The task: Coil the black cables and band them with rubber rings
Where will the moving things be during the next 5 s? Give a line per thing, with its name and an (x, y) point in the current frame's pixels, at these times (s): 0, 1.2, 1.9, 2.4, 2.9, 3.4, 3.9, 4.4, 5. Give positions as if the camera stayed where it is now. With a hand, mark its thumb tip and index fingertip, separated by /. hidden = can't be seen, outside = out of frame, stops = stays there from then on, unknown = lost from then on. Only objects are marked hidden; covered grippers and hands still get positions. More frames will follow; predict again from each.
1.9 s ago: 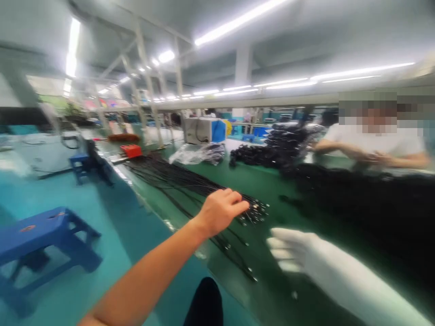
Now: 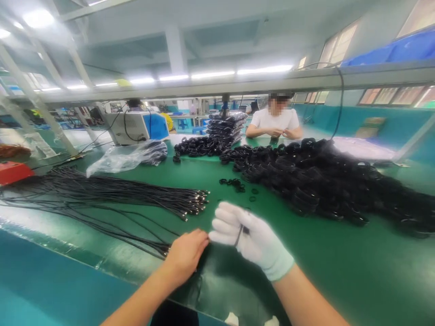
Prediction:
black cable: (239, 235) (223, 264) (227, 242) (215, 281) (233, 234) (215, 261) (216, 277) (216, 269) (213, 264)
left hand: (209, 243)/(213, 250) (219, 257)/(212, 255) (214, 260)/(214, 269) (210, 251)/(209, 253) (204, 247)/(207, 250) (216, 253)/(206, 252) (211, 245)/(205, 255) (206, 242)/(212, 244) (205, 263)/(210, 255)
right hand: (237, 211)/(223, 211) (216, 249)/(202, 249) (221, 224)/(214, 217) (208, 274)/(205, 270) (234, 213)/(224, 205) (209, 244)/(206, 246) (206, 264)/(198, 265) (211, 264)/(200, 265) (207, 288)/(195, 305)

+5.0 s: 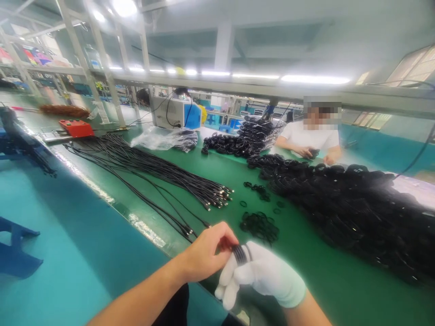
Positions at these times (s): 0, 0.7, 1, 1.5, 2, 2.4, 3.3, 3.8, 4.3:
black cable: (241, 255) (246, 264) (250, 261) (253, 269) (244, 257) (245, 248) (239, 248) (287, 226) (290, 225)
left hand: (230, 252)/(236, 247) (238, 254)/(244, 253) (240, 249)/(248, 247) (245, 258)/(262, 252) (238, 241)/(252, 241) (234, 238)/(249, 241) (232, 236)/(235, 231) (223, 216)/(223, 217) (243, 216)/(241, 217)
right hand: (238, 274)/(224, 284) (244, 285)/(231, 284) (248, 287)/(233, 296) (250, 299)/(240, 322) (272, 231)/(252, 222) (236, 269)/(226, 240) (228, 254)/(225, 253) (281, 212)/(273, 209) (280, 215)/(276, 210)

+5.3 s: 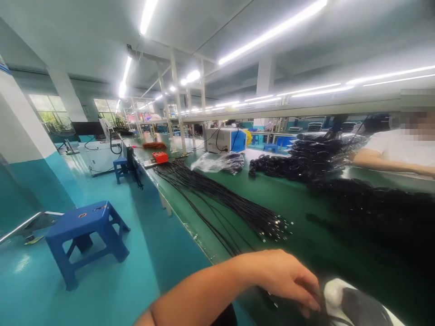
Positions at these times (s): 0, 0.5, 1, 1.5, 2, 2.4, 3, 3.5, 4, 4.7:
black cable: hidden hidden (324, 303) (349, 301) (354, 294) (333, 295) (322, 284) (318, 267) (317, 280) (318, 283)
black rubber ring: hidden outside (323, 307) hidden hidden hidden hidden hidden hidden hidden
left hand: (318, 315)/(316, 311) outside/(333, 310) outside/(337, 297) (304, 291)/(313, 311) (326, 270)/(333, 258) (316, 268)/(336, 272) (307, 262)/(321, 263) (320, 266)/(323, 260) (321, 284)/(310, 284) (302, 261)/(318, 263)

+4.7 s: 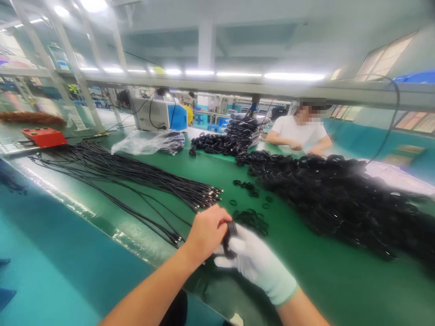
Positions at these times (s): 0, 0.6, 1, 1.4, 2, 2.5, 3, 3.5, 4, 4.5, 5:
black cable: (230, 239) (243, 236) (254, 236) (280, 251) (280, 250) (301, 244) (426, 265) hidden hidden hidden hidden
black cable: hidden hidden hidden hidden hidden hidden hidden hidden (163, 228) (211, 232) (234, 239)
left hand: (221, 225)/(232, 223) (221, 226)/(227, 219) (217, 228)/(226, 221) (249, 244)/(257, 244) (269, 250)/(271, 246) (259, 230)/(260, 227) (262, 232)/(260, 231) (272, 248)/(276, 249) (164, 222)/(169, 222) (187, 215)/(190, 218) (233, 228)/(235, 234)
right hand: (232, 242)/(222, 227) (246, 239)/(234, 226) (255, 251)/(253, 222) (285, 269)/(282, 234) (283, 261)/(277, 242) (308, 255)/(298, 240) (422, 265)/(433, 266) (420, 230)/(415, 221) (221, 232)/(222, 224) (231, 222)/(216, 228) (227, 252)/(206, 258)

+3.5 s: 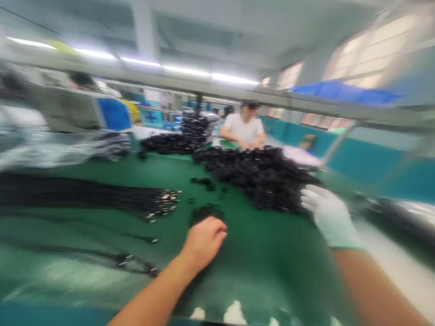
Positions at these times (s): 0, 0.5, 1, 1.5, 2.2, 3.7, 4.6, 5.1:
black cable: hidden (101, 258) (162, 241) (186, 241) (208, 229) (198, 245) (189, 252) (186, 259)
left hand: (225, 235)/(228, 235) (103, 250)/(111, 246) (130, 232)/(135, 234) (184, 229)/(187, 235) (180, 259)/(181, 265) (164, 241)/(166, 248) unknown
right hand: (307, 191)/(306, 185) (173, 237)/(177, 228) (182, 224)/(168, 236) (178, 257)/(155, 272) (202, 209)/(191, 213) (201, 227)/(180, 222) (192, 242)/(175, 238) (176, 251)/(168, 245)

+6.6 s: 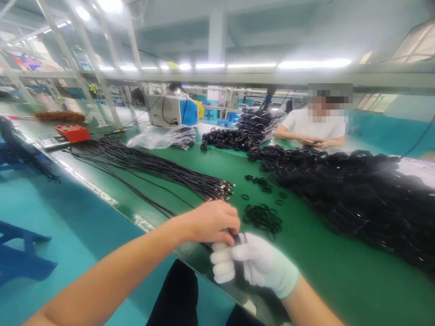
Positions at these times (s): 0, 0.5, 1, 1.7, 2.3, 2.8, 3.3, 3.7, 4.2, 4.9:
black cable: (239, 263) (245, 250) (194, 302) (266, 303) (281, 273) (239, 283) (237, 288) (246, 276) (249, 271) (233, 312)
left hand: (236, 241)/(232, 237) (194, 242)/(197, 245) unknown
right hand: (234, 254)/(226, 248) (246, 242)/(226, 237) outside (269, 279)/(213, 316) (283, 255)/(242, 245) (241, 251)/(216, 251) (236, 279)/(203, 268) (240, 256)/(220, 248) (255, 262)/(230, 243) (238, 319)/(229, 299)

